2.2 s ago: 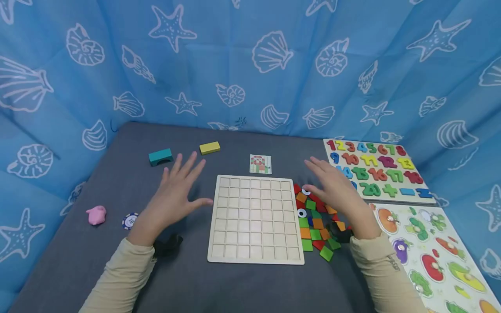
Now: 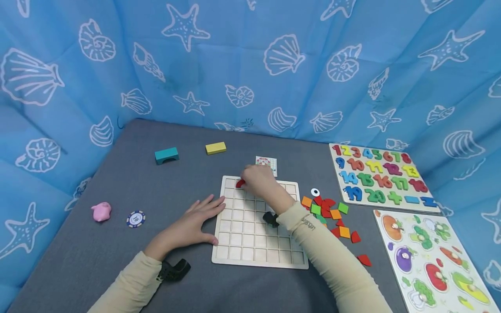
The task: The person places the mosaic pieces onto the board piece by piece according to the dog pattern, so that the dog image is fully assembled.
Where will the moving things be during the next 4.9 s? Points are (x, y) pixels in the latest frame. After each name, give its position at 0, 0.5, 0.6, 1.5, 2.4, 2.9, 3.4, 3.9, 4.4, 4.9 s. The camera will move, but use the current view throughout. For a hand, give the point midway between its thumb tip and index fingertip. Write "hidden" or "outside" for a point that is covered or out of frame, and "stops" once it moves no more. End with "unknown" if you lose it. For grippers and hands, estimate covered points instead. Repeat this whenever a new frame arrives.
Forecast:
orange square tile: (306, 202) (306, 198) (306, 197) (305, 189) (251, 183) stops
red quarter-circle tile: (318, 200) (318, 200) (318, 200) (318, 200) (318, 200) (319, 198) (320, 196) (321, 194) (290, 186) (262, 184)
right hand: (249, 185) (280, 184) (295, 188) (305, 193) (254, 187) (289, 181) (320, 197) (320, 199) (291, 189) (263, 187)

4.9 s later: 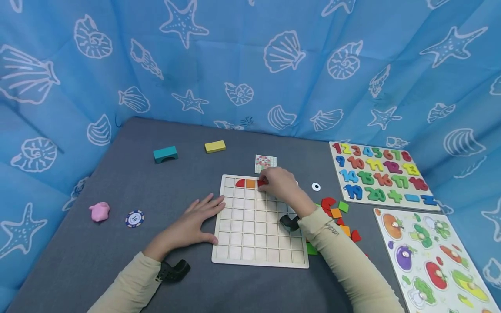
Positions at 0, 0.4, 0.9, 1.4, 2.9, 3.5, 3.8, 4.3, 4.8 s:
red quarter-circle tile: (305, 207) (305, 207) (305, 207) (305, 204) (232, 190) (229, 191) stops
right hand: (263, 186) (269, 183) (308, 204) (307, 206) (236, 192) (233, 193) (262, 183) (317, 198) (319, 208)

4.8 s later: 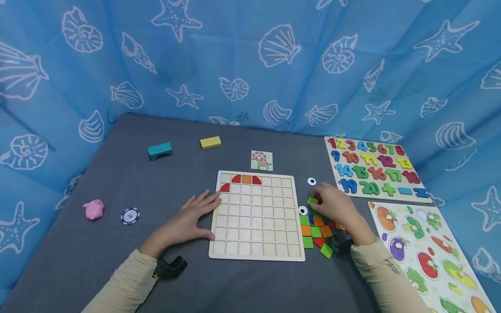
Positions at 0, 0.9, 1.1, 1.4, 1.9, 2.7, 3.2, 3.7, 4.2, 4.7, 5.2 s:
green square tile: (312, 201) (233, 193) (226, 197) stops
red quarter-circle tile: hidden hidden hidden hidden hidden hidden (324, 194) (323, 195) (322, 193) (244, 201) (222, 207)
right hand: (314, 203) (237, 195) (230, 197) (227, 198) (253, 189) (328, 195) (326, 195) (325, 196) (323, 194) (246, 205) (228, 207)

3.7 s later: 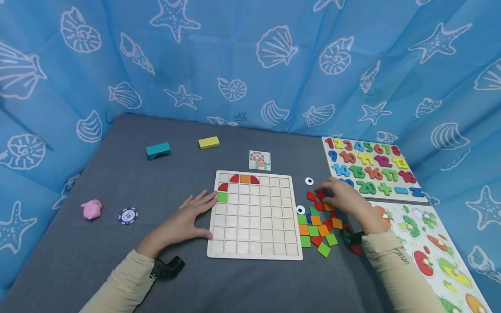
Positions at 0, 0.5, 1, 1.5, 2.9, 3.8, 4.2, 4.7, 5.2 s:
red quarter-circle tile: (320, 195) (320, 192) (242, 201) (221, 207) stops
round eye tile: (309, 181) (309, 181) (309, 181) (309, 181) (283, 177) (234, 185) stops
right hand: (322, 196) (320, 194) (244, 204) (226, 207) (284, 179) (235, 188) (258, 185) (324, 196) (338, 214)

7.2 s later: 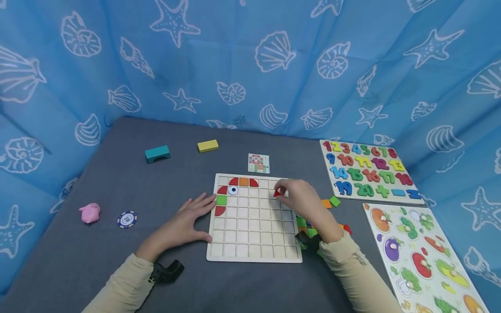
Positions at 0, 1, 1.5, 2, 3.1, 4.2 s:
red triangle tile: (277, 193) (244, 192) stops
round eye tile: (299, 212) (299, 212) (299, 212) (300, 208) (253, 191) (254, 192)
right hand: (280, 196) (261, 190) (305, 212) (302, 210) (255, 193) (326, 195)

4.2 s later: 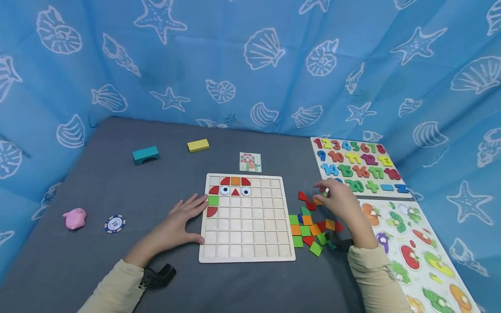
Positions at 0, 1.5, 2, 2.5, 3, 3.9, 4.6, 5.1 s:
red quarter-circle tile: (302, 197) (292, 193) (228, 199) (224, 198) stops
right hand: (317, 192) (291, 195) (232, 203) (228, 201) (287, 191) (243, 198) (228, 198) (226, 197)

